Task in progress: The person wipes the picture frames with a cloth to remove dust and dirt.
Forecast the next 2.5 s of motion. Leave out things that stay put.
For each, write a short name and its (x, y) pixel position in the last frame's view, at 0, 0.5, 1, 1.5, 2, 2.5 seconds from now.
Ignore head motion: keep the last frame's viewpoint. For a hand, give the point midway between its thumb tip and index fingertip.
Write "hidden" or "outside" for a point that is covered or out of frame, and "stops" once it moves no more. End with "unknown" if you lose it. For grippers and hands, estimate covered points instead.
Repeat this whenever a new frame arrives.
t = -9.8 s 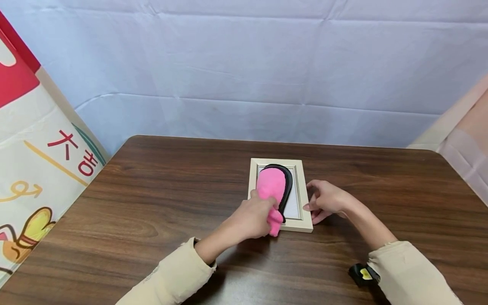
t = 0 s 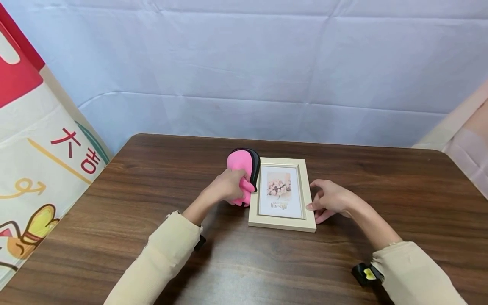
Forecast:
pink and black cleaning cloth: hidden (241, 187) (241, 190) (242, 175) (243, 168) (227, 169)

